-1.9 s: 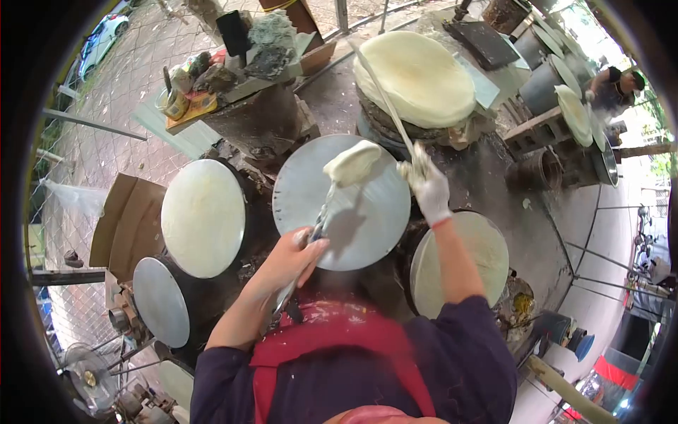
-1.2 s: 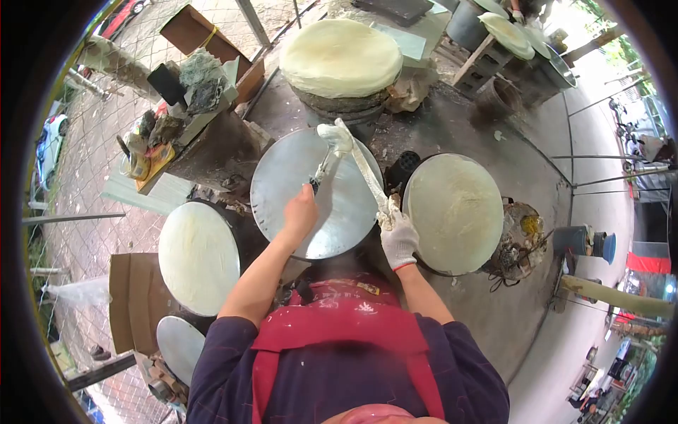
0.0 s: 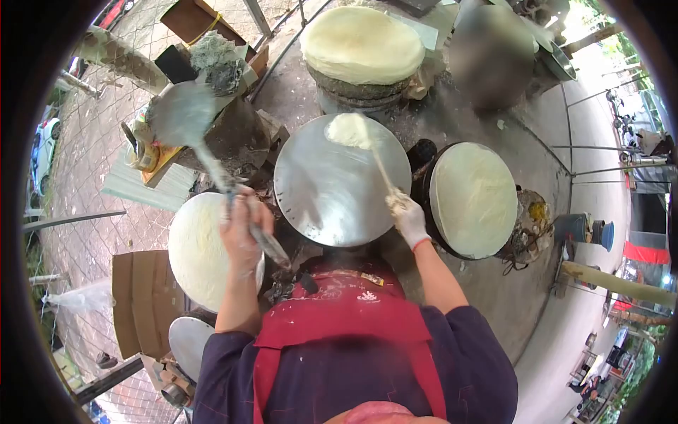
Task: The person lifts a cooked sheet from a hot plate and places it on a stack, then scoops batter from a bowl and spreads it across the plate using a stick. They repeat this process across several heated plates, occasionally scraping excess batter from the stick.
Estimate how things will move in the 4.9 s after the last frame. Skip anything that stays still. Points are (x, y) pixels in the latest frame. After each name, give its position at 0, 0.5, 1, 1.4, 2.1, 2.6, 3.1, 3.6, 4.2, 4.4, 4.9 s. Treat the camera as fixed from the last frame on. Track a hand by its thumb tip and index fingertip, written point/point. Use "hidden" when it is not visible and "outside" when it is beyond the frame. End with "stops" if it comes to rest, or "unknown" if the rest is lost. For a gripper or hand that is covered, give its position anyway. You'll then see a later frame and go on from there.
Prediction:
metal ladle: (219, 178) hidden hidden hidden (233, 308) (271, 244) (309, 268) (255, 289) (274, 319) (294, 319) (315, 303)
long flat spreading stick: (379, 164) (336, 170) (368, 141) (350, 154) (330, 154) (343, 194) (356, 208) (298, 229) (371, 203) (357, 235) (388, 179)
left hand: (242, 197)/(248, 189) (117, 365)/(112, 350) outside outside (242, 309)/(251, 305) (283, 259)/(282, 264) (316, 294)/(309, 294) (277, 314)/(279, 318) (292, 334)/(298, 337) (312, 332)/(317, 335) (333, 319)/(337, 324)
right hand: (394, 201)/(390, 196) (374, 195)/(372, 187) (397, 169)/(391, 161) (391, 171)/(384, 169) (383, 166)/(377, 166) (390, 183)/(382, 182) (402, 201)/(393, 198) (324, 264)/(325, 268) (392, 239)/(395, 243) (393, 256)/(400, 256) (417, 215)/(423, 202)

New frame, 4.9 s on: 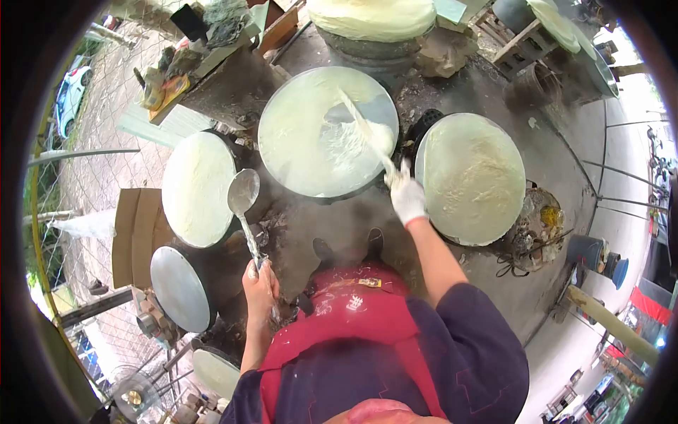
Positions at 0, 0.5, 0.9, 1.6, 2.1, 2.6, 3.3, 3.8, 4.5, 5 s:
metal ladle: (251, 240) (250, 243) (262, 225) (298, 150) (277, 201) (230, 287) (234, 407) outside outside outside
long flat spreading stick: (368, 134) (357, 127) (389, 143) (378, 182) (351, 199) (328, 192) hidden hidden hidden hidden
left hand: (265, 260)/(270, 268) (266, 264)/(271, 272) (279, 248)/(283, 256) (307, 156)/(306, 165) (271, 199)/(267, 211) (230, 302)/(241, 303) (241, 411)/(247, 411) outside outside outside
right hand: (394, 176)/(405, 165) (376, 150)/(379, 131) (403, 177)/(397, 178) (385, 213)/(384, 202) (362, 215)/(359, 212) (373, 215)/(368, 212) outside outside outside outside

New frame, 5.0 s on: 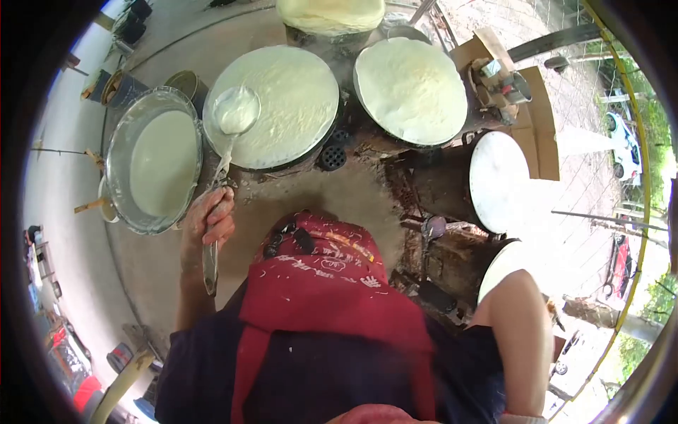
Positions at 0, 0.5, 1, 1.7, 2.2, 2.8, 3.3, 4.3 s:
metal ladle: (221, 175) (239, 137) (244, 160) (163, 178) (160, 175) (164, 181) (129, 192) (162, 233)
long flat spreading stick: hidden (554, 128) (419, 31) outside outside (273, 9) (239, 15) (196, 237)
round cooked sheet: (411, 90) (411, 90) (411, 90) (429, 54) outside outside stops
left hand: (215, 188)/(229, 193) (229, 162)/(246, 161) (238, 193)/(257, 176) (161, 195)/(169, 188) (159, 189)/(168, 183) (164, 203)/(172, 195) (130, 204)/(137, 208) (161, 235)/(166, 243)
right hand: outside (555, 116)/(543, 103) (447, 61)/(448, 55) (464, 14)/(463, 7) outside (323, 3)/outside (278, 9)/outside (221, 273)/(224, 261)

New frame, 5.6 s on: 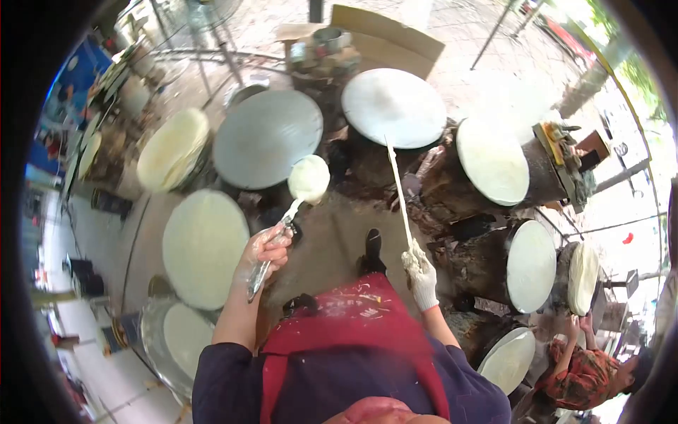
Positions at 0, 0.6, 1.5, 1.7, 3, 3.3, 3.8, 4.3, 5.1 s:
metal ladle: (286, 220) (421, 91) (333, 59) (330, 73) (340, 112) (337, 115) (353, 108) (381, 132) (315, 123)
long flat spreading stick: (400, 198) (438, 111) (432, 94) (398, 85) (400, 78) (404, 83) (397, 87) (426, 103) (386, 118)
left hand: (277, 224)/(288, 235) (427, 92)/(425, 100) (341, 73)/(342, 79) (334, 86)/(336, 92) (350, 120)/(352, 125) (347, 125)/(349, 130) (356, 118)/(349, 121) (377, 144)/(369, 145) (322, 136)/(326, 143)
right hand: (409, 258)/(413, 243) (440, 136)/(445, 135) (435, 117)/(434, 115) (419, 111)/(418, 111) (432, 92)/(427, 94) (436, 90)/(430, 92) (433, 97)/(427, 98) (443, 133)/(438, 137) (400, 148)/(404, 154)

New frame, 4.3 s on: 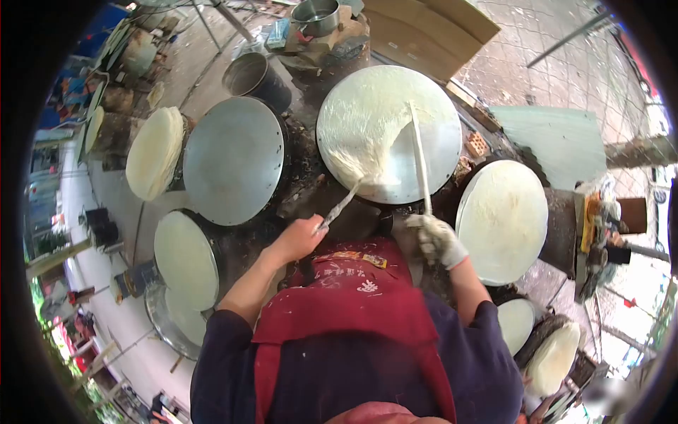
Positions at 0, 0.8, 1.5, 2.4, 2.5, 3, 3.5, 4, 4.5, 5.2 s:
metal ladle: (338, 208) (244, 212) (296, 224) (325, 205) (353, 177) (390, 156) (352, 166) (212, 156) (203, 153) (161, 230)
long flat spreading stick: (421, 162) (363, 165) (405, 174) (438, 179) (462, 159) (423, 188) (455, 193) (336, 167) (255, 129) (227, 121)
left hand: (325, 229)/(318, 227) (251, 235)/(257, 238) (305, 248)/(310, 252) (330, 230)/(332, 236) (355, 198)/(354, 207) (390, 157)/(385, 163) (334, 173)/(340, 183) (214, 157)/(226, 167) (212, 161)/(209, 167) (173, 240)/(179, 241)
right hand: (425, 221)/(418, 222) (369, 216)/(375, 219) (421, 227)/(430, 216) (436, 223)/(432, 216) (457, 204)/(449, 203) (418, 229)/(411, 222) (447, 218)/(439, 222) (374, 219)/(375, 205) (277, 168)/(281, 161) (242, 149)/(249, 143)

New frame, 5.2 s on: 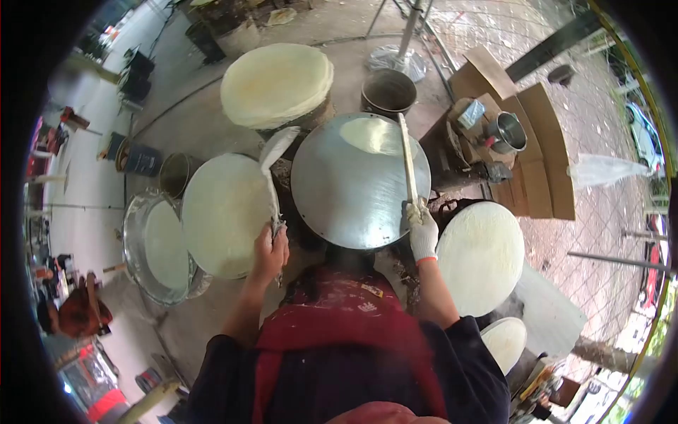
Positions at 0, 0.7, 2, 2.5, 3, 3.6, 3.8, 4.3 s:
metal ladle: (273, 201) (267, 244) (289, 215) (300, 260) (227, 258) (257, 269) (274, 275) (291, 280)
long flat spreading stick: (409, 162) (377, 152) (349, 175) (365, 217) (354, 212) (342, 235) (392, 206) (383, 213)
left hand: (284, 227)/(288, 231) (279, 259)/(280, 265) (287, 234)/(280, 232) (290, 281)/(283, 280) (230, 281)/(230, 284) (262, 294)/(262, 300) (280, 298)/(279, 305) (300, 306)/(299, 308)
right hand: (405, 201)/(406, 196) (405, 188)/(405, 185) (404, 189)/(394, 187) (371, 270)/(364, 272) (336, 251)/(335, 254) (359, 270)/(367, 270) (401, 246)/(401, 251) (403, 249)/(405, 240)

